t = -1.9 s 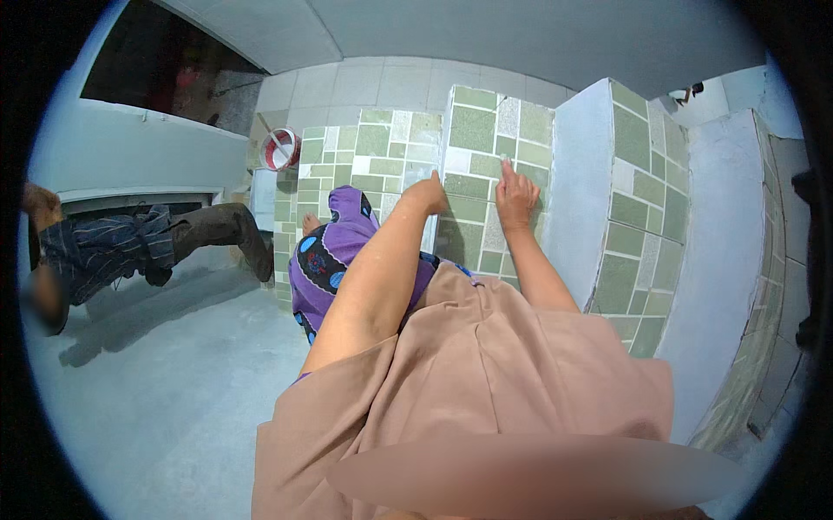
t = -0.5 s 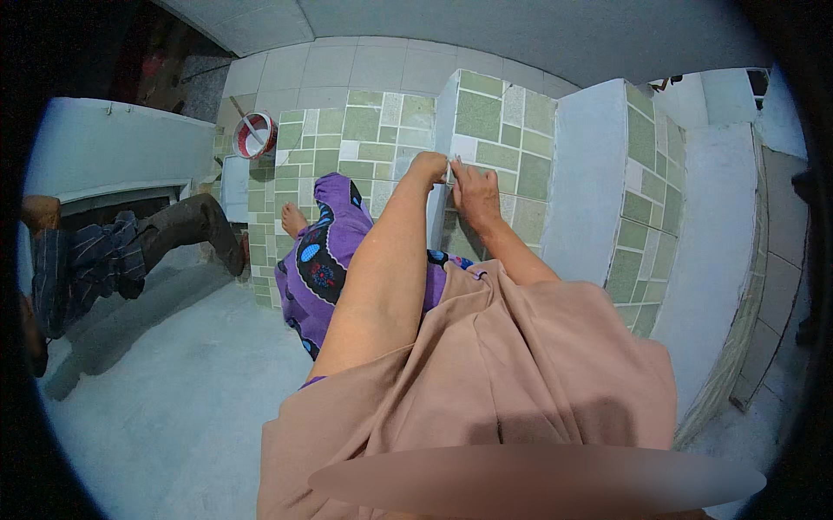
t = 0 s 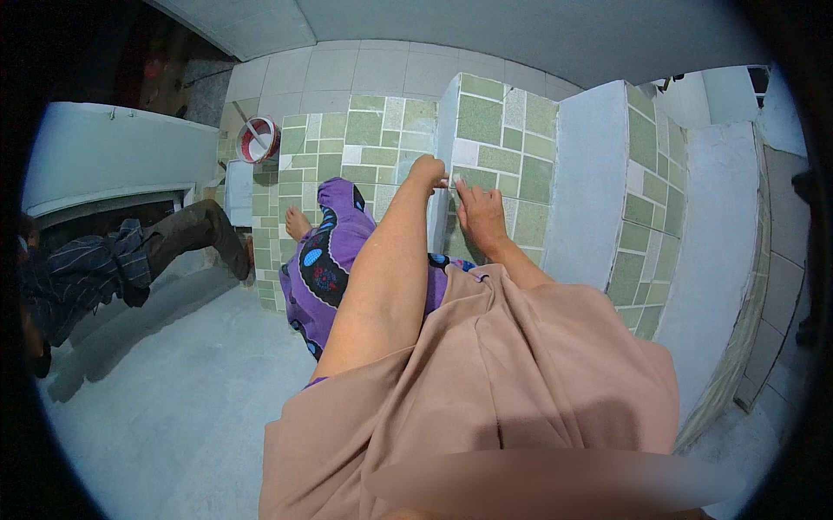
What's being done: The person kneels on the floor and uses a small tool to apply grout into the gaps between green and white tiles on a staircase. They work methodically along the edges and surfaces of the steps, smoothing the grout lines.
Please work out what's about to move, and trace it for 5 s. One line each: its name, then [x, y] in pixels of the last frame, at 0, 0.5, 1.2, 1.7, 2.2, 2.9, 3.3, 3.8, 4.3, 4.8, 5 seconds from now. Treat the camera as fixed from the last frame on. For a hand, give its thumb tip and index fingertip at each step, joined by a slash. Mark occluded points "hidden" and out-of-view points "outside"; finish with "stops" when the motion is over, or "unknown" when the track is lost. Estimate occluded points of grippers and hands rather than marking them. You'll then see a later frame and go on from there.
small white grout applicator pad: [457, 178] [459, 172] [465, 175] [468, 153] [467, 167] [466, 160] [459, 175] [457, 188] [457, 186] [464, 165] [460, 140]
left hand: [436, 165]/[436, 158] [438, 170]/[440, 176] [446, 165]/[444, 168] [444, 163]/[445, 165] [441, 170]/[446, 169] [440, 167]/[438, 170] [440, 162]/[441, 165] stops
right hand: [462, 204]/[458, 178] [465, 200]/[460, 176] [467, 196]/[465, 176] [471, 181]/[469, 159] [469, 190]/[467, 169] [466, 184]/[464, 162] [463, 200]/[460, 178] [461, 217]/[459, 192] [464, 218]/[461, 195] [463, 184]/[460, 165] [463, 169]/[461, 150]

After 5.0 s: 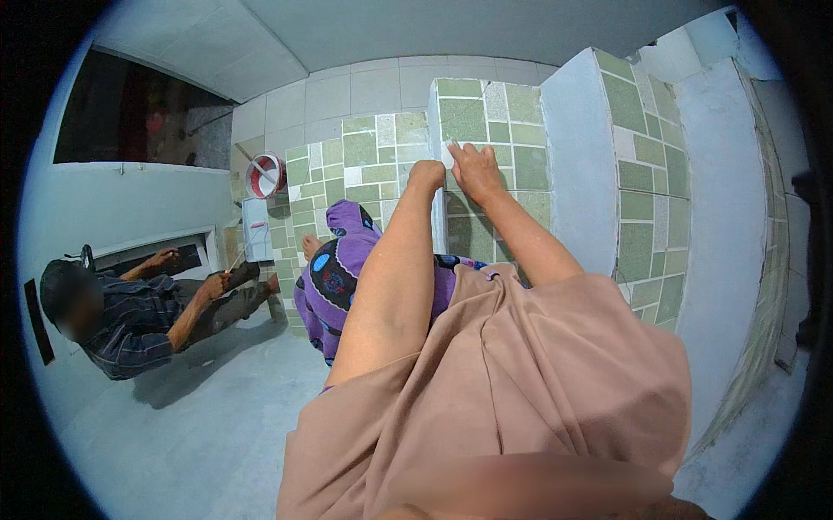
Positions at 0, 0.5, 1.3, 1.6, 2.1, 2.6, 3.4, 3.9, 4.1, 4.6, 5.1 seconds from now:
small white grout applicator pad: [449, 143] [467, 182] [456, 199] [462, 213] [451, 205] [451, 204] [452, 202] [452, 199] [473, 206] [546, 178] [545, 182]
left hand: [439, 169]/[441, 169] [440, 173]/[442, 175] [434, 173]/[440, 169] [435, 177]/[442, 174] [437, 187]/[439, 190] [435, 183]/[437, 184] [435, 181]/[435, 181] [439, 197]/[433, 200] [445, 185]/[437, 189] [473, 197]/[458, 144] [463, 196]/[459, 141]
right hand: [458, 171]/[453, 153] [475, 200]/[467, 181] [469, 230]/[462, 209] [472, 237]/[463, 216] [466, 232]/[456, 211] [463, 227]/[454, 209] [464, 228]/[456, 206] [460, 224]/[455, 211] [486, 223]/[481, 206] [544, 194]/[547, 183] [540, 196]/[545, 188]

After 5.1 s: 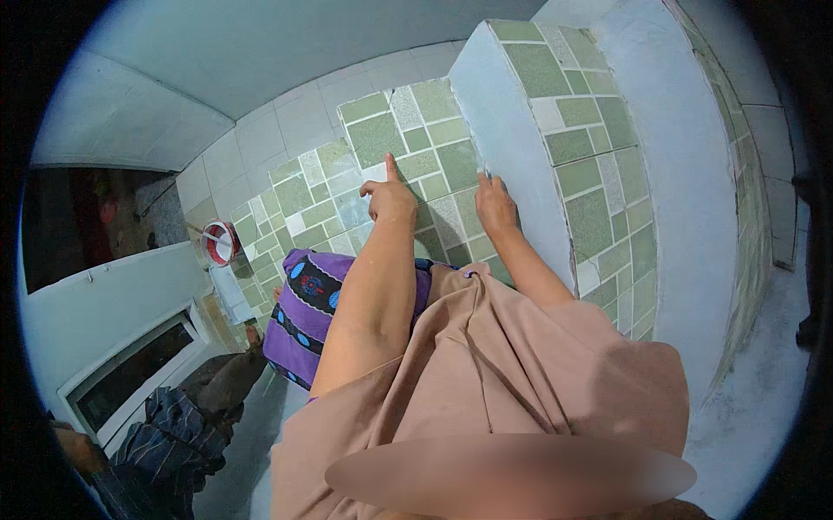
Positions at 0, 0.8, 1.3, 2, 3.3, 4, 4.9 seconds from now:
small white grout applicator pad: [482, 170] [473, 149] [466, 156] [461, 124] [427, 137] stops
left hand: [402, 213]/[382, 158] [409, 214]/[381, 156] [400, 216]/[384, 156] [396, 213]/[386, 156] [412, 185]/[393, 170] [679, 479]/[674, 459] [675, 476]/[675, 450]
right hand: [480, 186]/[483, 177] [470, 174]/[472, 160] [466, 172]/[466, 160] [460, 138]/[460, 133] [432, 164]/[430, 141] [434, 157]/[430, 134] [436, 156]/[431, 135]

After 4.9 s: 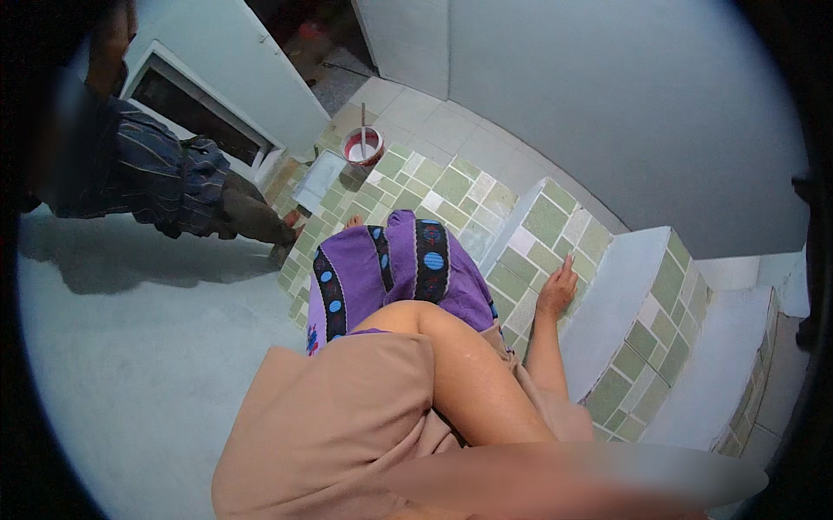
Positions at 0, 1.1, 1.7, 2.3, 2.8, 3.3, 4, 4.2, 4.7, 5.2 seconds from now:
small white grout applicator pad: [570, 256] [544, 225] [529, 229] [642, 316] [603, 461] [589, 464] [575, 474] [588, 487] [584, 474] [567, 485]
left hand: outside [485, 203]/[479, 194] [492, 264]/[497, 250] [582, 282]/[594, 243] [590, 393]/[616, 393] [604, 408]/[634, 397] [602, 410]/[632, 395] [602, 411]/[633, 392] [604, 417]/[636, 399] unknown
right hand: [558, 271]/[571, 256] [535, 243]/[543, 227] [521, 253]/[527, 236] [618, 339]/[637, 322] [580, 470]/[596, 464] [574, 473]/[588, 467] [564, 481]/[573, 479] [570, 487]/[579, 485] [568, 482]/[577, 480] [552, 489]/[563, 486]

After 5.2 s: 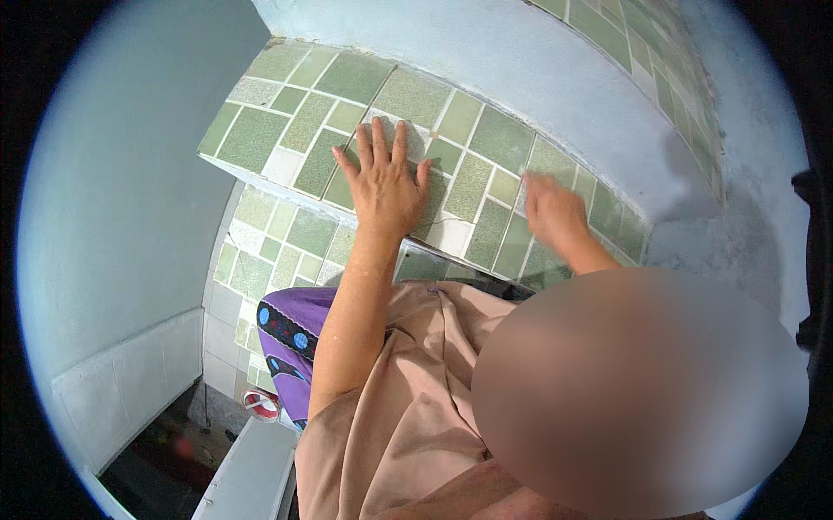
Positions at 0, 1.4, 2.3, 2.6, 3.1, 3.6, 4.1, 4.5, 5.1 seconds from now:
small white grout applicator pad: [527, 173] [520, 145] [528, 143] [530, 140] [498, 140] [478, 140] [451, 97] [435, 100] [403, 85]
right hand: [531, 194]/[529, 176] [528, 165]/[527, 147] [526, 172]/[526, 151] [526, 171]/[524, 152] [513, 165]/[509, 143] [495, 155]/[490, 134] [465, 116]/[456, 104] [444, 104]/[435, 94] [415, 96]/[408, 89]

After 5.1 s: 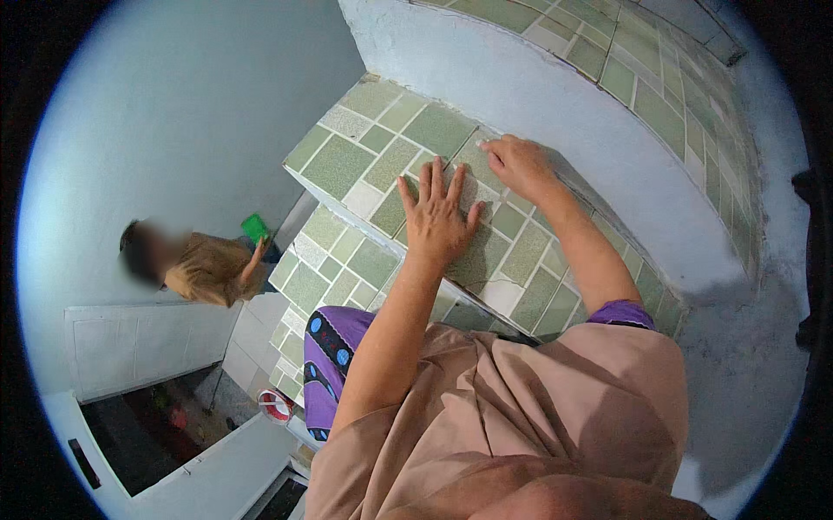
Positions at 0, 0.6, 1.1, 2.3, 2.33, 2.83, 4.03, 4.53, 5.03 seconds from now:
small white grout applicator pad: [480, 143] [441, 112] [400, 88] [389, 86] [384, 83] [374, 79] [365, 76] [360, 80] [357, 82]
left hand: [477, 203]/[458, 164] [471, 194]/[444, 157] [462, 182]/[436, 147] stops
right hand: [490, 156]/[485, 148] [452, 126]/[447, 119] [409, 98]/[410, 97] [395, 93]/[393, 92] [392, 90]/[391, 91] [382, 87]/[382, 85] [368, 81]/[372, 80] [364, 84]/[366, 83] [364, 89]/[363, 87]

